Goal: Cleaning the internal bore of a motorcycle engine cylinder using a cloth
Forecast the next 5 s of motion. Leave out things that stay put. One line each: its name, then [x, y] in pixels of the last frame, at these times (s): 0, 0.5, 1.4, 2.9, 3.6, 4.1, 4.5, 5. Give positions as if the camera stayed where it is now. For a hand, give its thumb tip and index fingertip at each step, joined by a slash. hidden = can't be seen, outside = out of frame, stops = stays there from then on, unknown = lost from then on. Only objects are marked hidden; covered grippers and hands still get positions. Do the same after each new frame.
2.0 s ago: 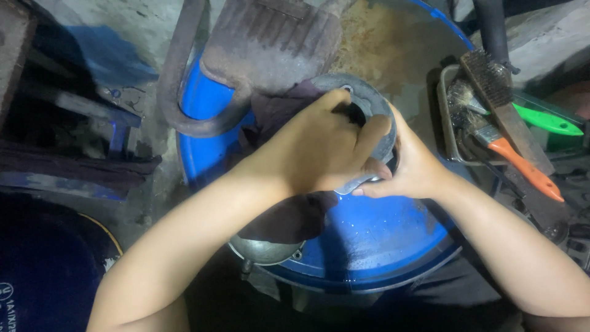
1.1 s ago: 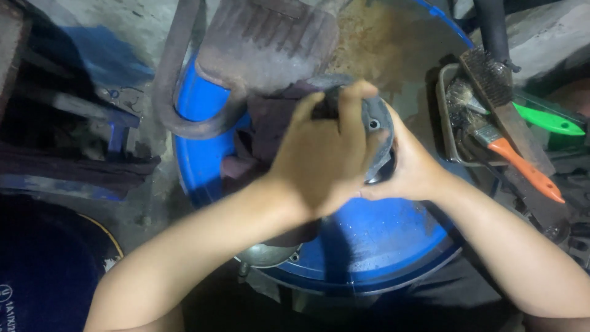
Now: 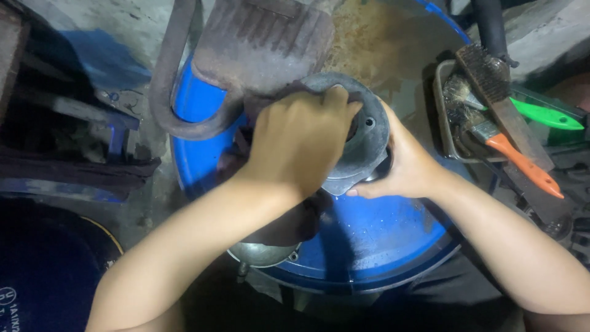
dark purple cloth: [290, 217] [268, 117] [282, 205] [281, 218] [277, 218] [285, 221] [255, 134] [274, 128]
left hand: [356, 106]/[330, 114] [344, 137]/[353, 130] [313, 93]/[333, 98] [349, 217]/[335, 148] [350, 191]/[327, 163] [338, 180]/[326, 160] [339, 163]/[321, 170] [361, 210]/[369, 138]

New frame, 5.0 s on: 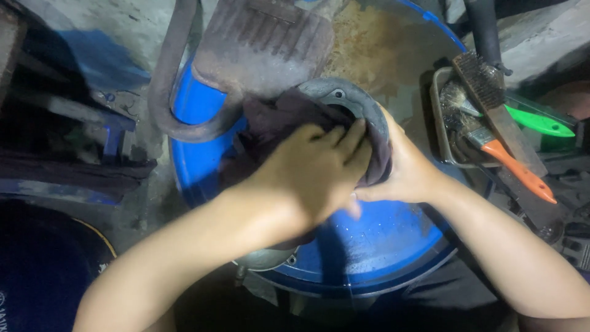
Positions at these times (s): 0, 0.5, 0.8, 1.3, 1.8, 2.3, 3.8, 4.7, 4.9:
dark purple cloth: [275, 131] [277, 205] [274, 184] [270, 179] [273, 189] [271, 186] [273, 195] [269, 177] [269, 177]
left hand: [361, 213]/[369, 142] [303, 180]/[317, 176] [279, 161]/[300, 164] [287, 127]/[315, 113] [317, 168]/[325, 154] [328, 97]/[324, 100] [327, 173]/[357, 146] [310, 99]/[307, 92] [292, 138]/[293, 121]

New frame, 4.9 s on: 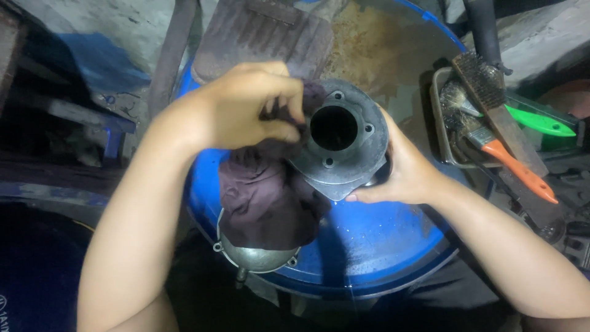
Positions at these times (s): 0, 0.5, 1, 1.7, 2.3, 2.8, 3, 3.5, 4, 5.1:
dark purple cloth: [269, 179] [274, 191] [273, 191] [271, 138] [279, 209] [278, 196] [276, 194] [277, 193] [277, 207] [274, 199]
left hand: [292, 140]/[293, 123] [309, 93]/[349, 85] [354, 111]/[361, 128] outside [375, 156]/[381, 159] [324, 177]/[337, 166] [318, 177]/[338, 158] [308, 180]/[335, 149] [348, 183]/[336, 149] [337, 169]/[336, 152]

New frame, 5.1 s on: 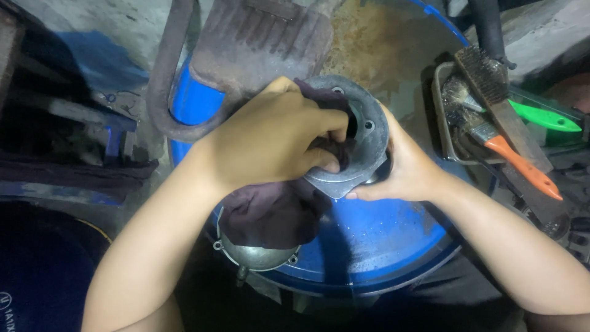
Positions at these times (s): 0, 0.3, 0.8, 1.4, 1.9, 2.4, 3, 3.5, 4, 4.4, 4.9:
dark purple cloth: [273, 197] [272, 192] [273, 196] [287, 217] [264, 118] [315, 109] [286, 210] [312, 222] [281, 211] [290, 219] [272, 192]
left hand: [336, 166]/[335, 149] [324, 158]/[333, 154] [330, 156]/[333, 153] [310, 152]/[334, 156] [345, 160]/[361, 123] [317, 154]/[361, 107] [302, 134]/[324, 106] [300, 153]/[305, 158] [326, 180]/[341, 128] [353, 157]/[363, 145] [300, 129]/[310, 136]

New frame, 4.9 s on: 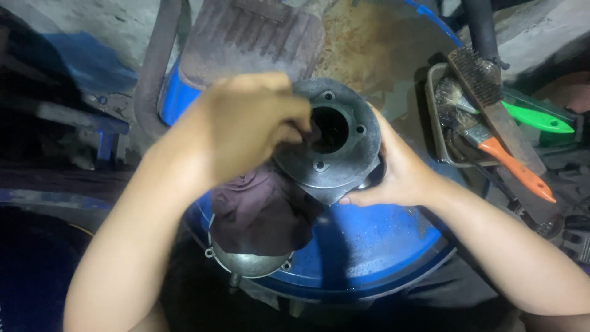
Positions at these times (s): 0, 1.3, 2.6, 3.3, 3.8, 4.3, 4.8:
dark purple cloth: [262, 198] [265, 212] [259, 205] [241, 142] [238, 145] [238, 154] [244, 173]
left hand: [290, 134]/[300, 141] [306, 146]/[358, 169] [295, 174]/[308, 178] [333, 189]/[300, 208] [332, 194]/[310, 194] [332, 181]/[329, 185] [352, 197]/[351, 211]

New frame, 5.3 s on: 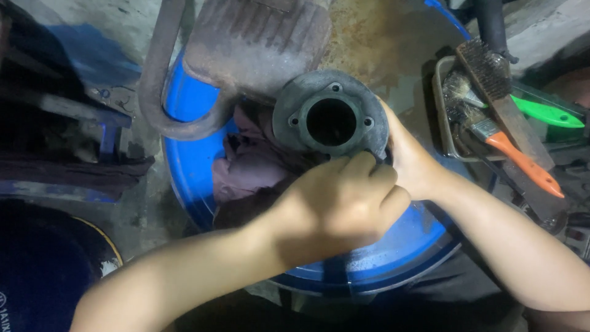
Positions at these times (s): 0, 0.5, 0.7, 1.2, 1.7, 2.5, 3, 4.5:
dark purple cloth: [258, 173] [269, 205] [266, 194] [265, 188] [267, 188] [273, 214] [275, 218] [241, 142]
left hand: [386, 183]/[375, 204] [288, 176]/[305, 170] [278, 163]/[291, 155] [269, 147]/[282, 142] [307, 115]/[309, 103] [309, 154]/[300, 154] [307, 145]/[308, 140] [334, 167]/[356, 167]
right hand: [353, 167]/[360, 91] [347, 194]/[356, 93] [347, 196]/[354, 90] [346, 195]/[354, 91] [347, 195]/[353, 92] stops

